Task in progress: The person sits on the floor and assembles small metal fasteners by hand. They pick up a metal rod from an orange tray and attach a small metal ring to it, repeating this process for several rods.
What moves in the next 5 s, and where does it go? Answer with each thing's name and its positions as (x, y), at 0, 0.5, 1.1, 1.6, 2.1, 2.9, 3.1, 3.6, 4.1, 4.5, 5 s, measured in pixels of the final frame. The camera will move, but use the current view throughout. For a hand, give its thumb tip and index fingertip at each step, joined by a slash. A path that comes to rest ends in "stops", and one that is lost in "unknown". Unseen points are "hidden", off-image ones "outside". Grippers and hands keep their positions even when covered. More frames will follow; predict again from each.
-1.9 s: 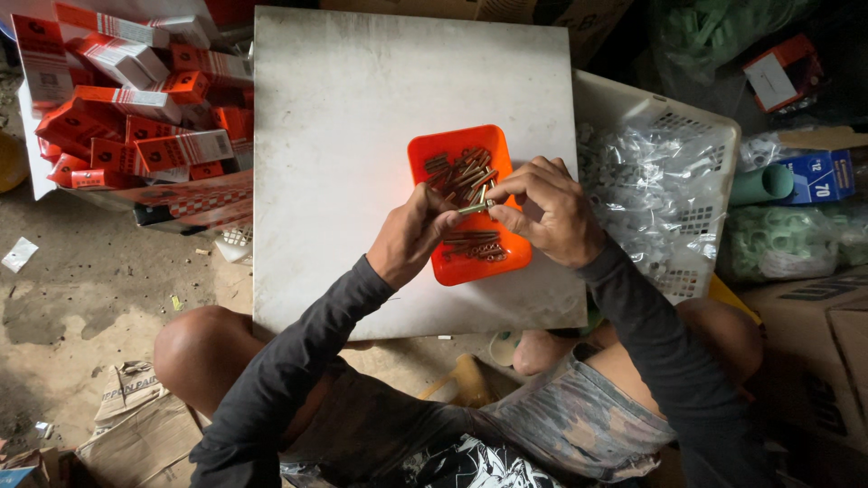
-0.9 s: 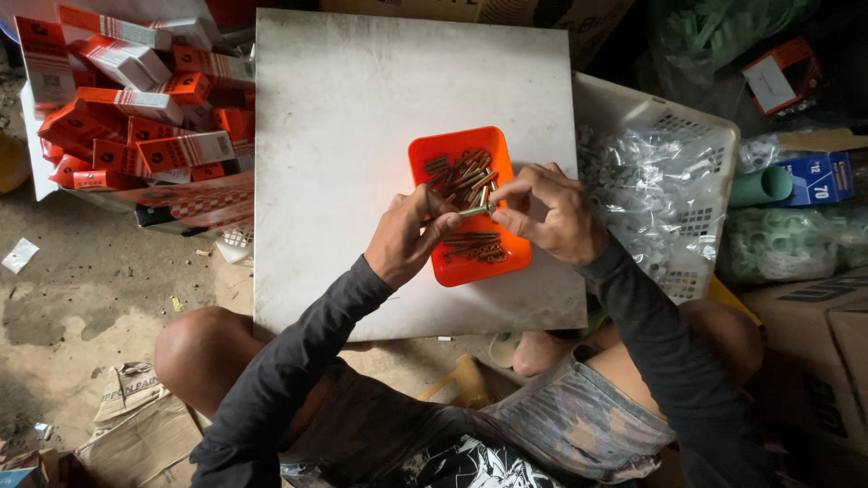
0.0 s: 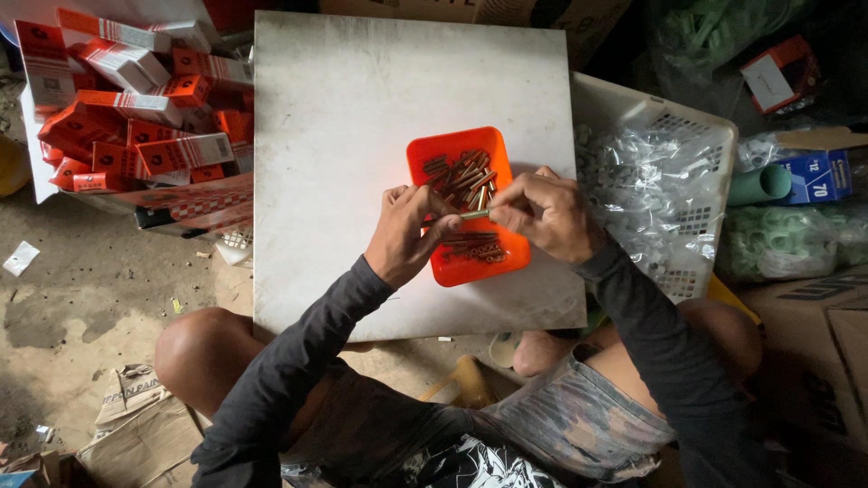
brass rod fastener: (473, 216) (473, 216) (475, 224) (602, 155) (618, 160) hidden hidden hidden hidden hidden hidden
left hand: (460, 224)/(451, 220) (458, 223)/(451, 219) (466, 232)/(456, 226) (459, 218)/(453, 205) (450, 216)/(451, 208) (447, 221)/(445, 218) (446, 220)/(442, 218) (447, 214)/(434, 215) (437, 199)/(425, 195) (443, 204)/(438, 198) (440, 201)/(439, 196)
right hand: (489, 212)/(493, 205) (495, 215)/(495, 200) (486, 226)/(491, 214) (623, 151)/(632, 149) (616, 192)/(616, 177) (479, 238)/(486, 221) (493, 220)/(496, 218) (483, 211)/(489, 206) (458, 239)/(465, 236) (462, 223)/(464, 228) (453, 227)/(464, 224)

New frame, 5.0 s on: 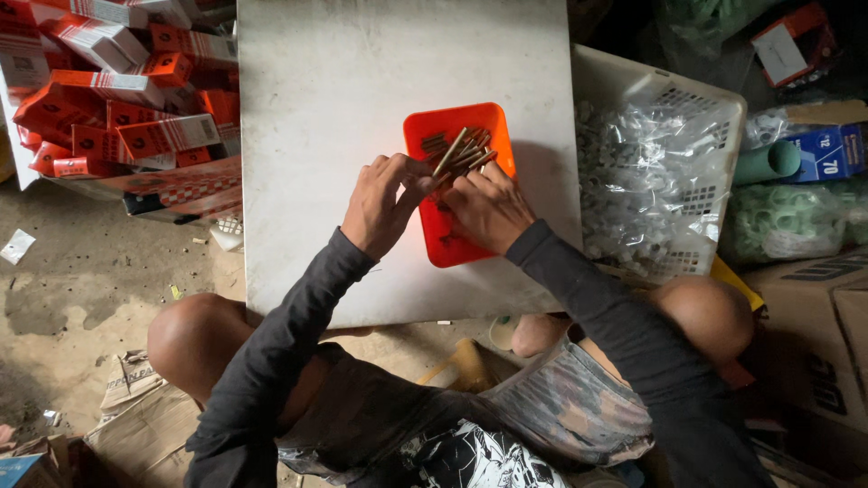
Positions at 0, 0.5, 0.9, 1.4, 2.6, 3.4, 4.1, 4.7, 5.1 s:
brass rod fastener: (448, 153) (442, 150) (437, 147) (455, 167) (461, 182) (449, 170) stops
left hand: (432, 181)/(431, 177) (426, 178)/(424, 175) (419, 174)/(415, 173) (429, 183)/(421, 180) (458, 198)/(459, 182) (429, 180)/(420, 178) (423, 179)/(413, 178) stops
right hand: (448, 209)/(459, 205) (450, 199)/(457, 201) (478, 169)/(482, 160) (498, 157)/(501, 150) (461, 189)/(461, 176) (490, 165)/(480, 156) (461, 196)/(450, 185) (460, 212)/(469, 208) (499, 154)/(503, 141)

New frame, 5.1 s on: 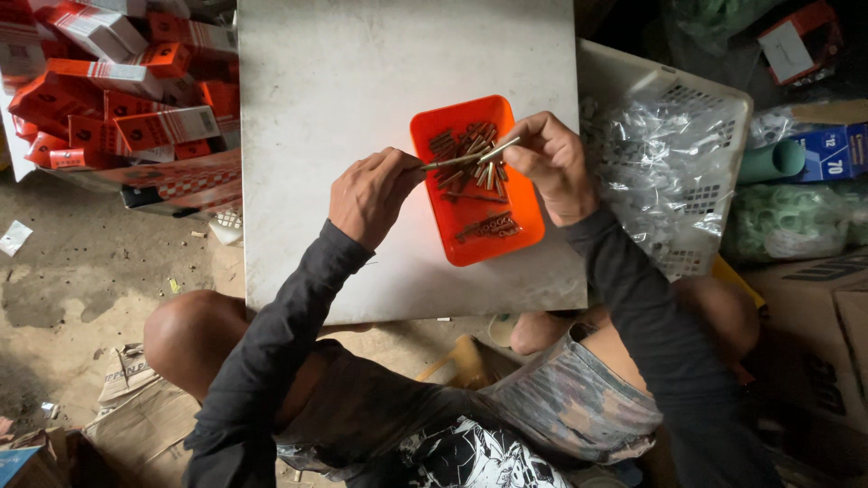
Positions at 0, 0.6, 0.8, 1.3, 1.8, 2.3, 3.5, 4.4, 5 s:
brass rod fastener: (446, 164) (447, 169) (456, 183) (454, 184) (457, 188) (453, 186) (455, 184) stops
brass sleeve tube: (499, 149) (475, 164) hidden hidden hidden hidden hidden hidden hidden
left hand: (424, 172)/(416, 173) (429, 178)/(426, 170) (453, 194)/(452, 176) (443, 190)/(440, 183) (445, 193)/(443, 188) (441, 194)/(436, 189) (440, 192)/(436, 191) stops
right hand: (502, 152)/(506, 139) (477, 173)/(480, 161) (460, 191)/(466, 178) (493, 209)/(491, 200) (481, 206)/(494, 198) (479, 210)/(494, 201) (469, 188)/(481, 168) (480, 229)/(488, 218) (482, 219)/(483, 207)

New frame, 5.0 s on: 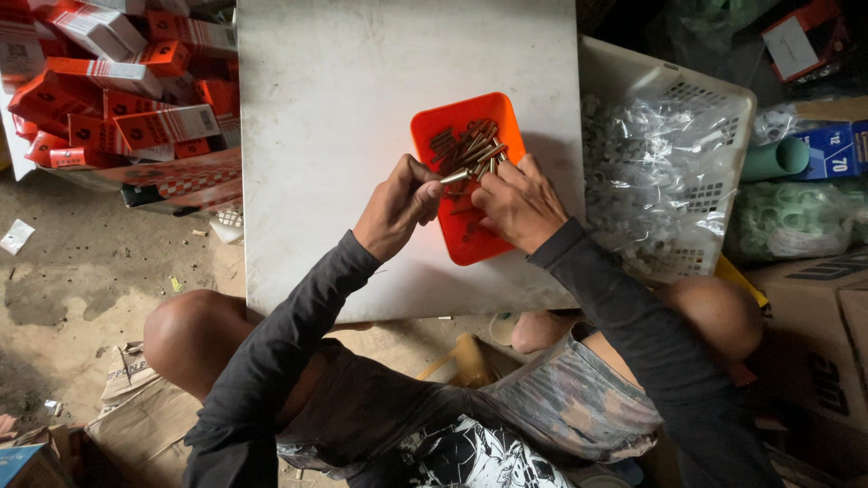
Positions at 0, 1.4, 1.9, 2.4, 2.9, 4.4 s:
brass rod fastener: (453, 178) (460, 187) (462, 187) (463, 189) (464, 193) (467, 197)
left hand: (437, 187)/(438, 191) (445, 194)/(444, 197) (445, 195)/(443, 199) (445, 196)/(443, 198) (446, 198)/(444, 202) (448, 201)/(444, 210)
right hand: (484, 217)/(486, 205) (478, 187)/(483, 172) (479, 188)/(481, 173) (482, 185)/(484, 175) (484, 191)/(487, 180) (486, 199)/(483, 187)

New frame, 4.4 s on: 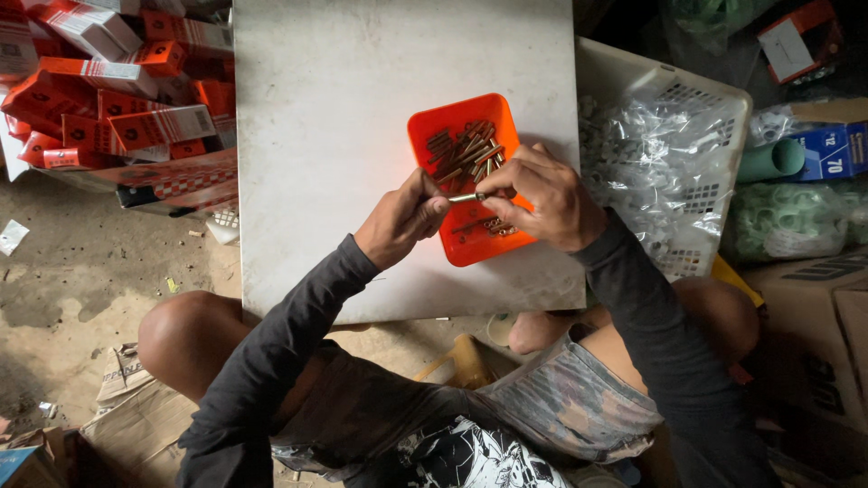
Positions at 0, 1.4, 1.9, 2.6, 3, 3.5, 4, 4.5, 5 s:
left hand: (444, 202)/(440, 211) (444, 201)/(442, 210) (442, 197)/(441, 208) (443, 199)/(442, 208) (445, 202)/(442, 211) (447, 204)/(444, 213) (450, 202)/(449, 200) (454, 209)/(451, 205) (458, 210)/(450, 196)

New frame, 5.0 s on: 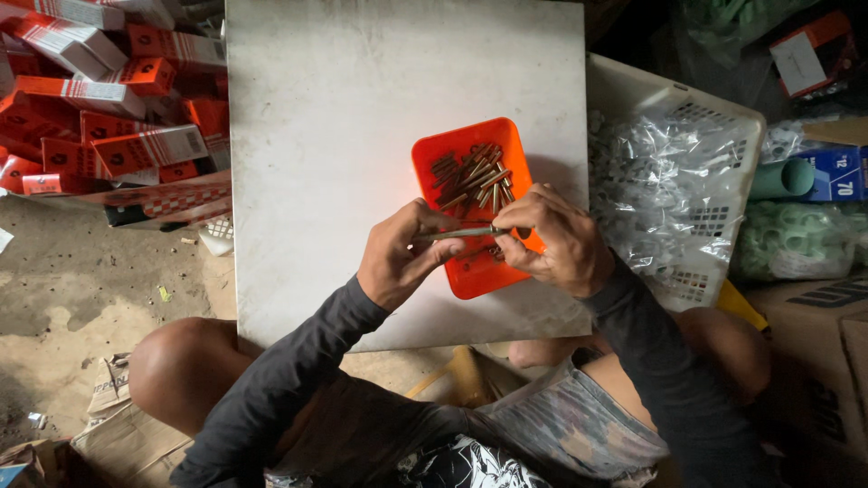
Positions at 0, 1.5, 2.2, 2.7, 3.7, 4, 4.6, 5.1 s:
left hand: (464, 247)/(456, 231) (466, 245)/(456, 246) (464, 245)/(456, 247) (466, 246)/(456, 246) (458, 248)/(447, 247) (460, 249)/(449, 248) (461, 246)/(455, 240) (455, 237)/(450, 228)

